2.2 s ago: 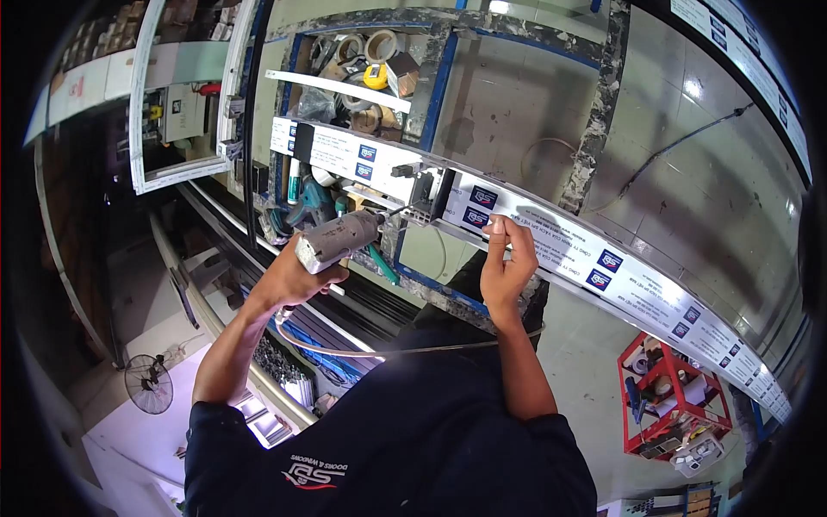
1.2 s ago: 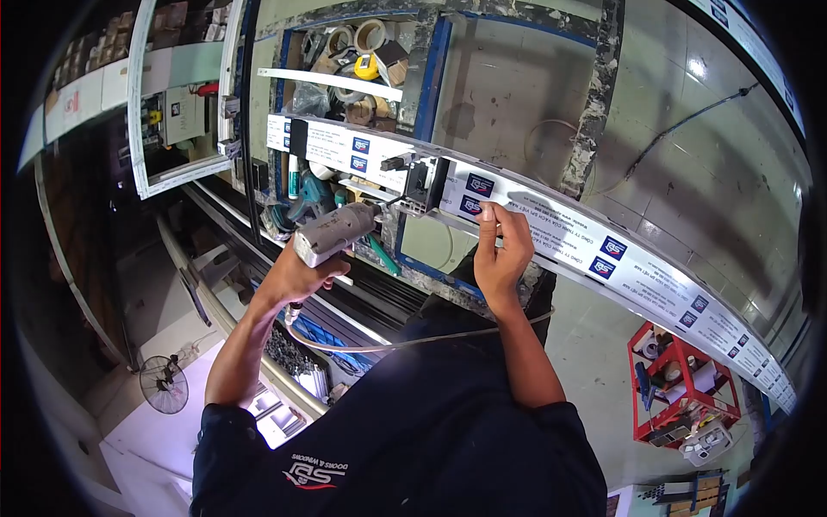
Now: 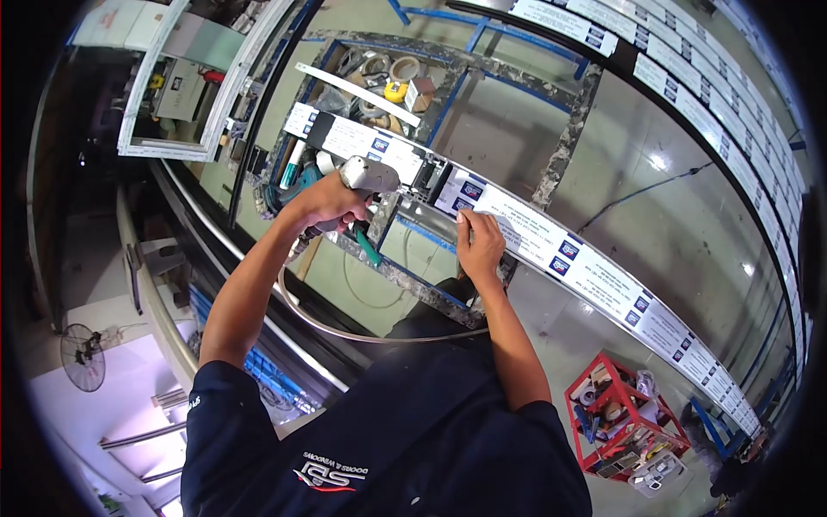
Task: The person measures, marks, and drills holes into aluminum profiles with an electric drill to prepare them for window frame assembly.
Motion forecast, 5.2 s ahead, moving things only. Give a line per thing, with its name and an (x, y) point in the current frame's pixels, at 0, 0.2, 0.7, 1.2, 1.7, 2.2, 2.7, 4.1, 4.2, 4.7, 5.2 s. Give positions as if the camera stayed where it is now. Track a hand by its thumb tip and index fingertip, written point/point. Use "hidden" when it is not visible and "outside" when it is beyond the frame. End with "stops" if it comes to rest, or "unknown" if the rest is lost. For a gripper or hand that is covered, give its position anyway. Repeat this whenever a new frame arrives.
silver pneumatic drill driver: (370, 177) (371, 178) (365, 189) (454, 245) (615, 417) (618, 433) (590, 464) (360, 263) (367, 237) (386, 197) (383, 181)
left hand: (362, 217)/(368, 201) (361, 218)/(363, 204) (366, 225)/(368, 210) (422, 279)/(420, 283) (602, 434)/(611, 415) (606, 446)/(614, 430) (587, 476)/(595, 464) (387, 278)/(378, 270) (395, 252)/(386, 245) (413, 207)/(399, 203) (407, 196)/(394, 182)
right hand: (461, 217)/(462, 214) (466, 227)/(467, 222) (549, 350)/(552, 347) (549, 431)/(549, 430) (625, 461)/(624, 461) (629, 462)/(626, 463) (648, 441)/(652, 437) (431, 191)/(426, 190) (432, 185)/(426, 183) (430, 184)/(427, 177) (434, 179)/(427, 176)

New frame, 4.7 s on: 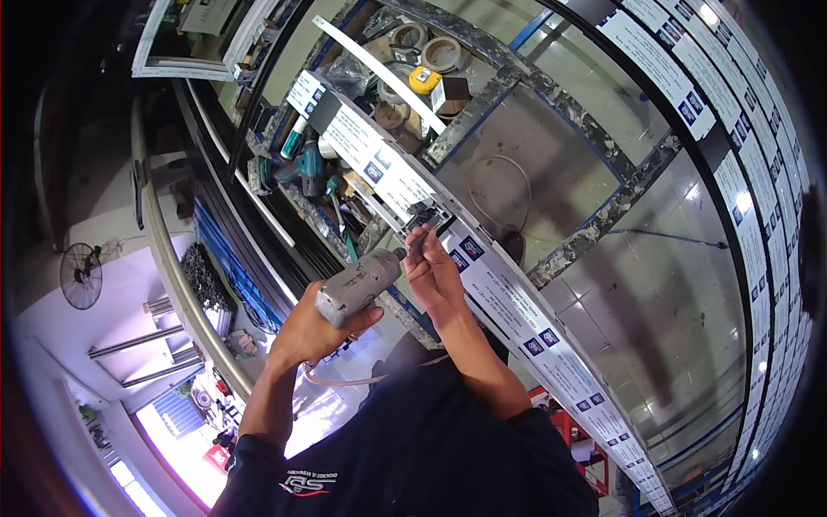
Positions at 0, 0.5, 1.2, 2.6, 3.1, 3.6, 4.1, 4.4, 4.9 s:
silver pneumatic drill driver: (358, 287) (358, 266) (380, 241) (403, 216) (411, 216) (455, 376) (451, 336) (468, 321) (477, 325)
left hand: (382, 315)/(374, 290) (378, 301)/(373, 262) (363, 280)/(362, 250) (370, 272)/(379, 253) (339, 331)/(345, 312) (373, 412)/(395, 397) (370, 373)/(383, 357) (337, 312)/(349, 298) (297, 166)/(301, 157)
right hand: (425, 239)/(425, 228) (432, 233)/(425, 227) (446, 260)/(443, 258) (437, 258)/(442, 248) (445, 275)/(434, 252) (434, 402)/(433, 373) (407, 368)/(426, 373) (414, 341)/(442, 351) (419, 336)/(448, 352)

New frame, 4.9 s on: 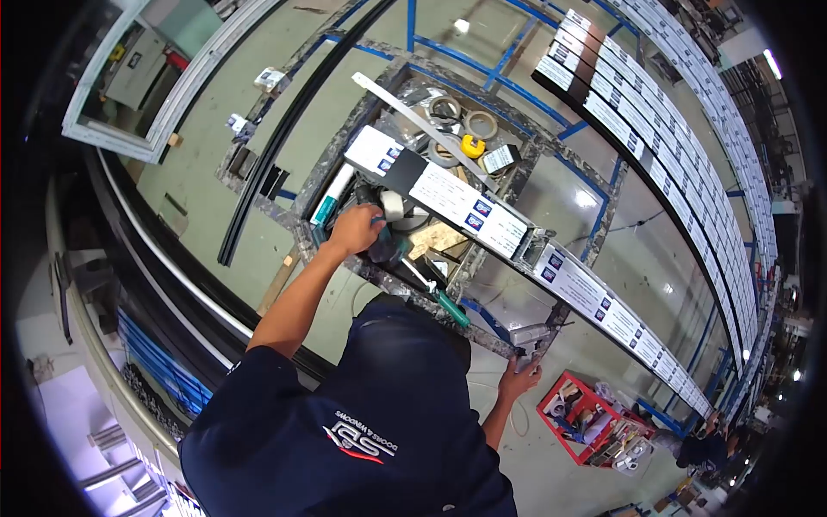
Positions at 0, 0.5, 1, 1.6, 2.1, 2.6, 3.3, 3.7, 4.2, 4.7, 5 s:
yellow tape measure: (473, 146) (479, 146) (471, 141) (429, 277) (369, 252) (299, 134) (344, 107) (364, 113) (359, 105) (326, 116) (323, 125)
left hand: (382, 226)/(380, 217) (470, 157)/(475, 137) (472, 146)/(466, 143) (442, 286)/(434, 270) (382, 259)/(375, 258) (296, 151)/(287, 152) (318, 120)/(306, 121) (327, 119)/(313, 118) (333, 115)/(319, 114) (343, 113)/(334, 114) (341, 114)/(337, 111)
right hand: (512, 358)/(542, 356) (503, 358)/(533, 364) (496, 325)/(518, 321) (440, 282)/(448, 284) (625, 345)/(619, 344) (533, 263)/(541, 260) (499, 234)/(504, 230) (496, 231)/(513, 226) (502, 238)/(523, 228) (507, 231)/(526, 230) (505, 229)/(526, 228)

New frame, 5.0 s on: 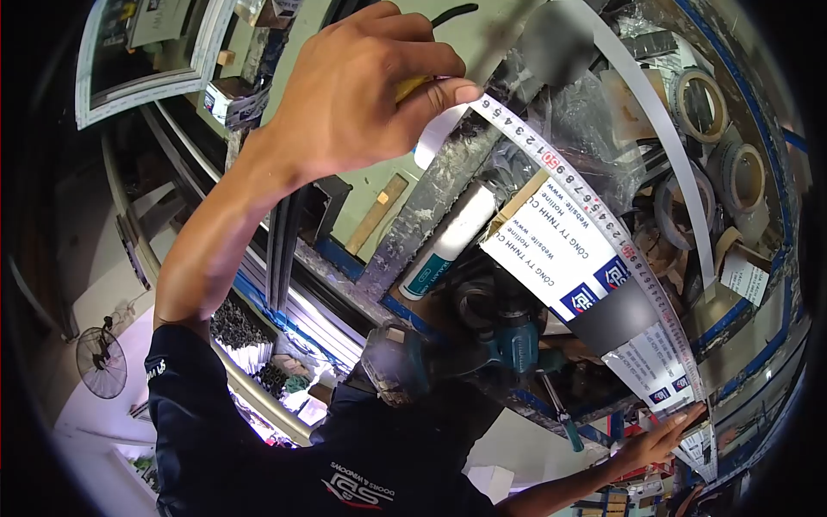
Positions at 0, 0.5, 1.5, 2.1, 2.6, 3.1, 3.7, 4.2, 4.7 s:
yellow tape measure: (412, 88) (406, 106) (380, 106) (486, 201) (444, 210) (365, 160) (372, 158) (371, 165) (354, 186)
left hand: (468, 97)/(449, 79) (468, 103)/(451, 78) (431, 109)/(423, 94) (386, 156)/(362, 150) (390, 177)/(371, 169) (402, 178)/(389, 156) (412, 177)/(396, 154) (409, 178)/(396, 154) (405, 176)/(393, 158)
right hand: (682, 415)/(702, 404) (683, 414)/(701, 405) (679, 419)/(701, 408) (650, 437)/(666, 423) (651, 439)/(667, 435) (657, 439)/(672, 427) (658, 439)/(672, 426) (654, 438)/(668, 430) (523, 290)/(548, 271)

